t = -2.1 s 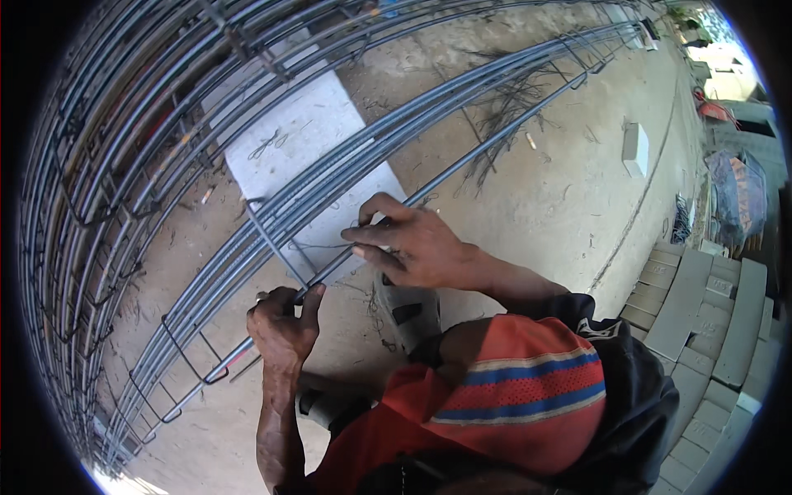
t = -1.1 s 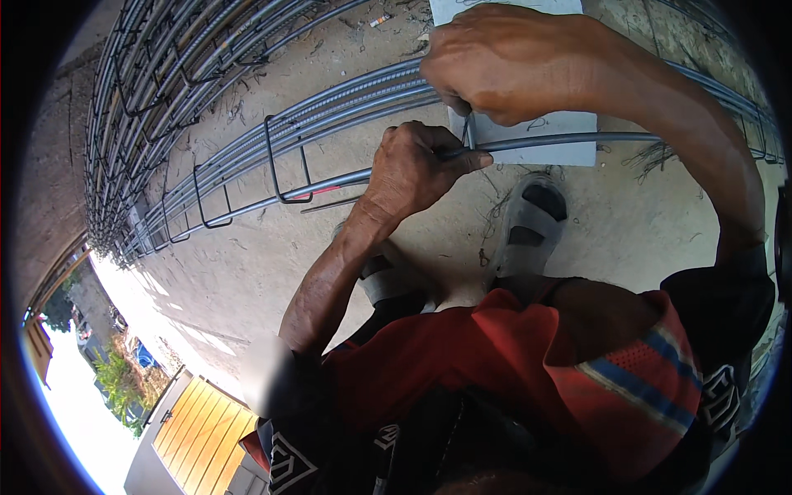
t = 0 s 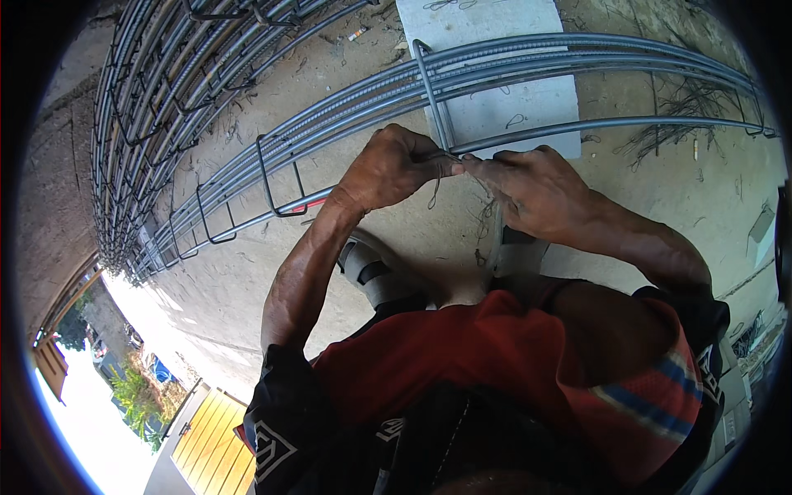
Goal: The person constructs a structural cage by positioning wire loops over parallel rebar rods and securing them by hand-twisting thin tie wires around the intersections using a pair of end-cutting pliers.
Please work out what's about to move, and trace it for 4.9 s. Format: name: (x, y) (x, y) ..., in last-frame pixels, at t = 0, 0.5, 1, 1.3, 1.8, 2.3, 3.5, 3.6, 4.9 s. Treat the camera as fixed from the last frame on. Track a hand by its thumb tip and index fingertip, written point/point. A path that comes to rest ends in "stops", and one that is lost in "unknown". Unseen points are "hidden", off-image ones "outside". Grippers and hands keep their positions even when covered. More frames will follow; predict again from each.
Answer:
thin tie wire: (439, 179) (480, 161) (464, 153) (458, 153) (446, 162) (449, 174) (444, 154) (446, 154) (452, 160)
left hand: (465, 171)/(440, 176) (464, 167)/(438, 173) (470, 167)/(449, 170) (471, 167)/(449, 169) (463, 157)/(448, 160) (480, 145)/(450, 158) (439, 193)/(431, 172) (442, 196)/(433, 174) (468, 167)/(453, 137)
right hand: (505, 193)/(478, 166) (503, 145)/(491, 123) (502, 150)/(479, 158) (482, 138)/(482, 133) (474, 146)/(485, 142) (478, 219)/(465, 200) (511, 162)/(497, 152) (512, 160)/(498, 150) (486, 169)/(483, 141)

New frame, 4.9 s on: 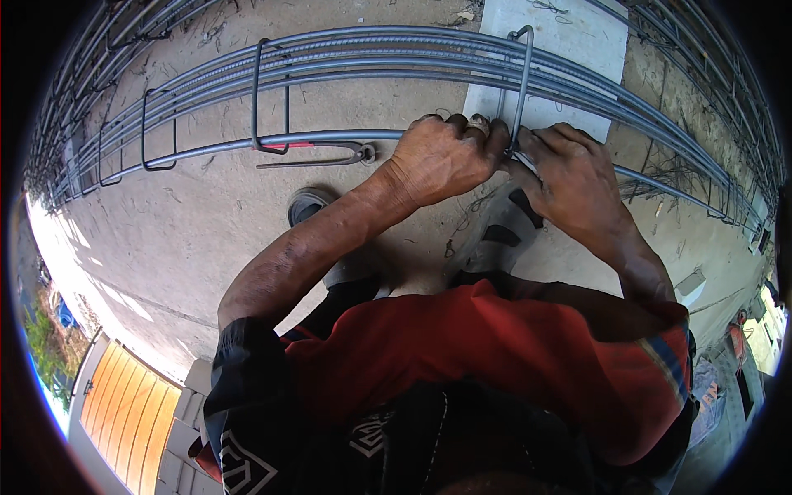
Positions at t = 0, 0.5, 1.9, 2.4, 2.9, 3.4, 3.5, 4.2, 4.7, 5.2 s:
end-cutting pliers with one red handle: (324, 153) (324, 153) (308, 165) (412, 222) (638, 213) (543, 240) (533, 228) (497, 206) (540, 215) (516, 218)
thin tie wire: (510, 153) (513, 155) (512, 154) (512, 154) (512, 154) (512, 154) (512, 154) (512, 154) (530, 165) (529, 170)
left hand: (493, 160)/(490, 126) (499, 156)/(484, 137) (283, 203)/(283, 190) (294, 247)/(289, 238) (463, 240)/(462, 227) (543, 225)/(551, 243) (536, 216)/(546, 237) (489, 171)/(500, 124) (486, 176)/(510, 146) (556, 219)/(543, 233)
right hand: (520, 169)/(524, 142) (516, 167)/(524, 139) (410, 254)/(392, 218) (447, 319)/(340, 203) (626, 276)/(617, 223) (568, 297)/(547, 278) (564, 286)/(541, 271) (548, 254)/(519, 288) (557, 263)/(568, 290) (548, 279)/(560, 285)

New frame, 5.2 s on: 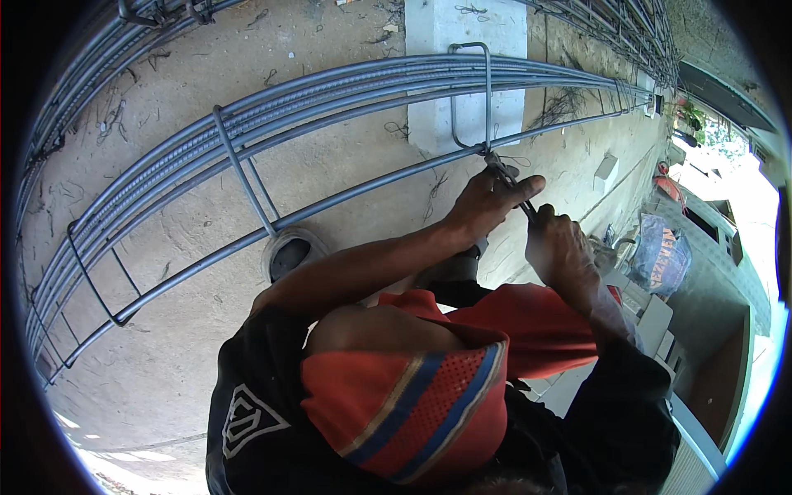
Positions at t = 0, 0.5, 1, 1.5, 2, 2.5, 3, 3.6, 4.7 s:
end-cutting pliers with one red handle: (520, 198) (517, 219) (514, 216) (487, 214) (498, 203) (489, 202) (496, 209) (506, 222) (519, 212)
thin tie wire: (490, 152) (489, 152) (489, 156) (477, 159) (478, 154) (467, 153) (485, 154) stops
left hand: (529, 183)/(513, 193) (517, 169)/(526, 189) (499, 214)/(484, 193) (443, 178)/(462, 144) (481, 192)/(475, 161) (522, 196)/(515, 210) (524, 205)/(515, 224) (526, 184)/(515, 213) (540, 178)/(538, 205)
right hand: (533, 223)/(541, 224) (555, 237)/(505, 264) (517, 269)/(509, 257) (480, 233)/(480, 253) (515, 247)/(518, 249) (514, 258)/(517, 248) (527, 256)/(526, 291) (520, 281)/(509, 288) (514, 274)/(538, 251)

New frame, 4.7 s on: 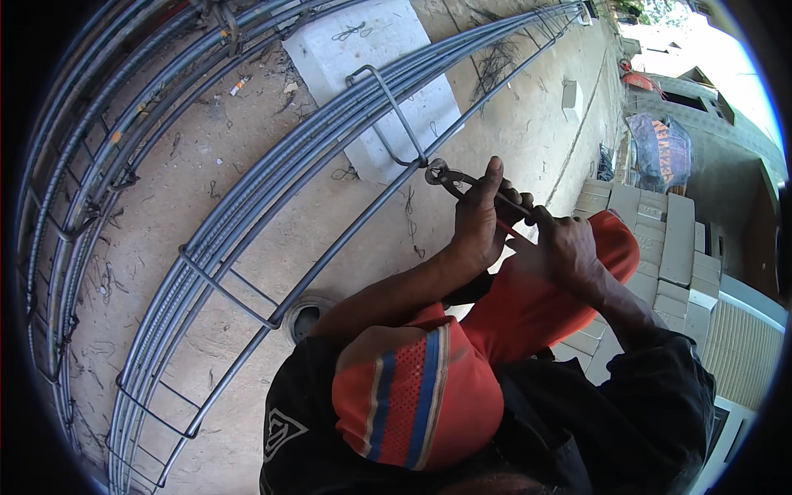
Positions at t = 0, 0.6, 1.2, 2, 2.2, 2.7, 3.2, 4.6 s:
end-cutting pliers with one red handle: (485, 200) (483, 200) (490, 190) (491, 202) (492, 200) (497, 204) (481, 208) (511, 192)
left hand: (489, 161)/(500, 185) (492, 165)/(498, 192) (484, 152)/(502, 169) (483, 161)/(502, 171) (483, 160)/(501, 175) (490, 164)/(503, 180) (474, 170)/(491, 184) (535, 165)/(533, 187)
right hand: (506, 261)/(522, 226) (511, 251)/(532, 233) (533, 220)/(543, 196) (548, 195)/(532, 201) (546, 196)/(534, 211) (532, 222)/(518, 249) (515, 221)/(521, 263) (540, 237)/(530, 253)

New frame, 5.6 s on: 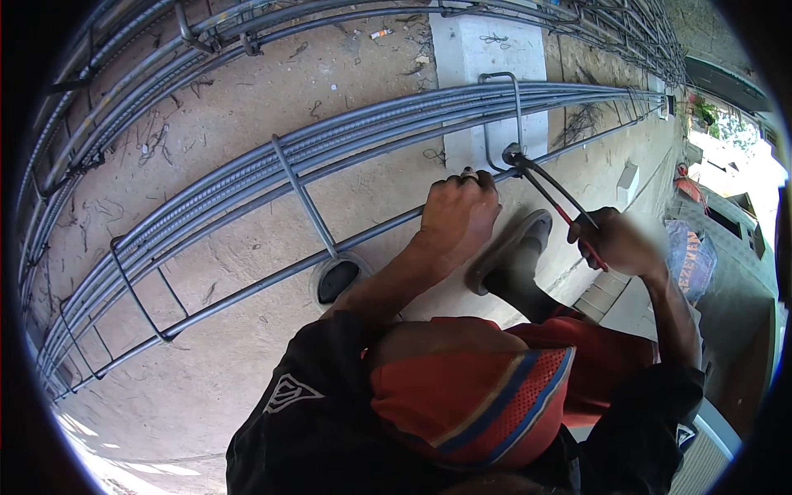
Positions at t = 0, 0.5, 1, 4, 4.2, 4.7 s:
end-cutting pliers with one red handle: (554, 196) (611, 130) (534, 51) (523, 47) stops
left hand: (497, 205)/(479, 185) (493, 210)/(470, 178) (425, 185)/(409, 166) (496, 79)/(434, 97) (480, 87)/(423, 94) (485, 78)/(435, 95)
right hand: (584, 228)/(580, 234) (609, 157)/(591, 161) (553, 75)/(553, 54) (554, 115)/(547, 102) (545, 119)/(542, 108) (553, 84)/(554, 73)

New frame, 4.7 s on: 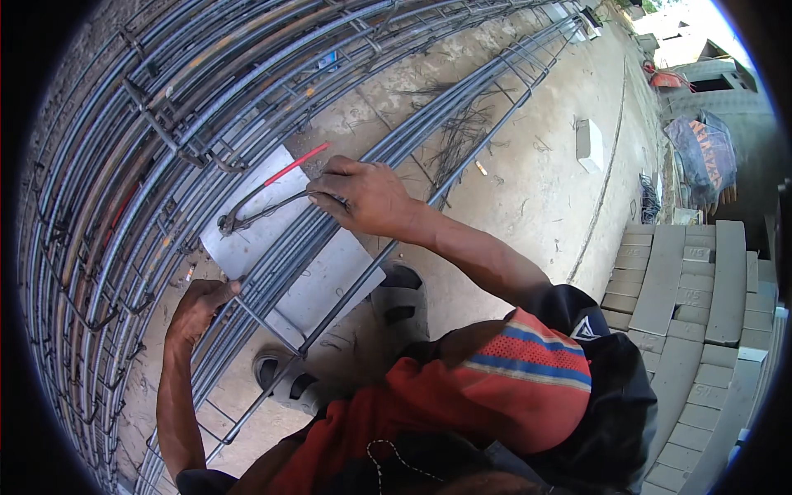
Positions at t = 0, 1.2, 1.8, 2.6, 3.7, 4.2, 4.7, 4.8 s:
thin tie wire: hidden hidden hidden hidden (231, 274) (245, 273) (258, 275) (258, 280)
long steel rebar rod: (257, 270) (266, 260) (273, 250) (257, 265) (262, 267) (247, 285) (265, 261) (264, 265)
left hand: (239, 283)/(237, 303) (258, 267)/(252, 296) (262, 262)/(252, 275) (207, 244)/(234, 268) (228, 280)/(244, 291) (234, 271)/(245, 284) (257, 282)/(251, 290) (256, 282)/(251, 290)
right hand: (319, 206)/(315, 190) (355, 175)/(348, 163) (351, 177)/(342, 165) (288, 240)/(266, 232) (235, 257)/(224, 256) (271, 274)/(263, 271) (281, 282)/(265, 271) (277, 276)/(268, 263)

